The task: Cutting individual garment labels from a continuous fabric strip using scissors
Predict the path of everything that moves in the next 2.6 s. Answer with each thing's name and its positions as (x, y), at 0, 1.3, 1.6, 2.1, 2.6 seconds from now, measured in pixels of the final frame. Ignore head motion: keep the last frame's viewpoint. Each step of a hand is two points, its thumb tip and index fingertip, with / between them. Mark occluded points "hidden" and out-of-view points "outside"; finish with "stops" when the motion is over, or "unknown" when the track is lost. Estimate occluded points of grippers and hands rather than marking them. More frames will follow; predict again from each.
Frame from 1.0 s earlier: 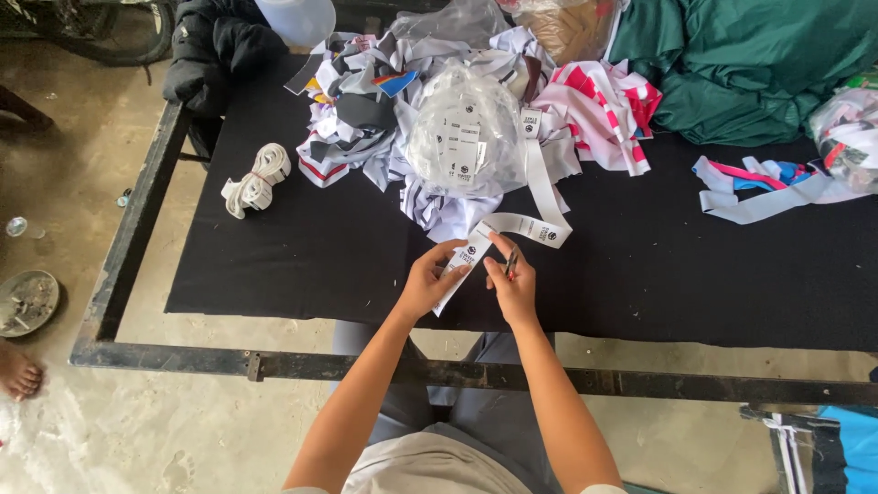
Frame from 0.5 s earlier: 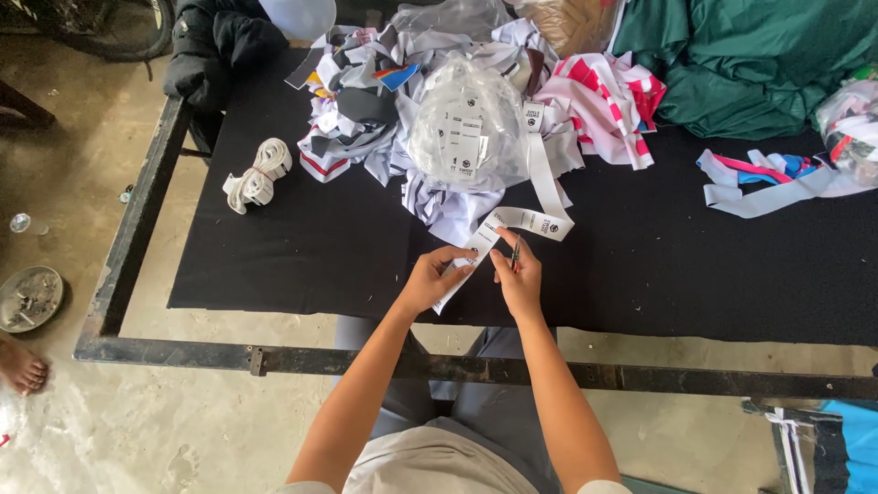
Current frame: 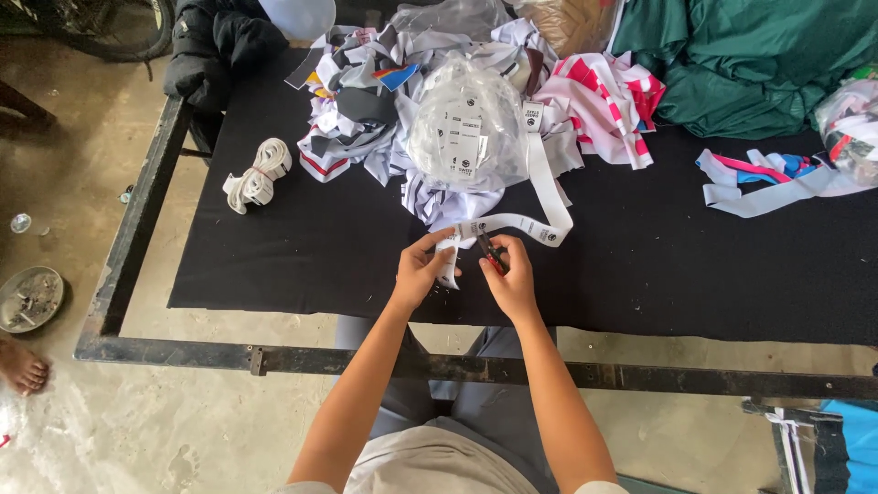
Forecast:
left hand: (451, 252)/(454, 233) (467, 269)/(468, 246) stops
right hand: (484, 259)/(493, 242) (477, 255)/(481, 266) stops

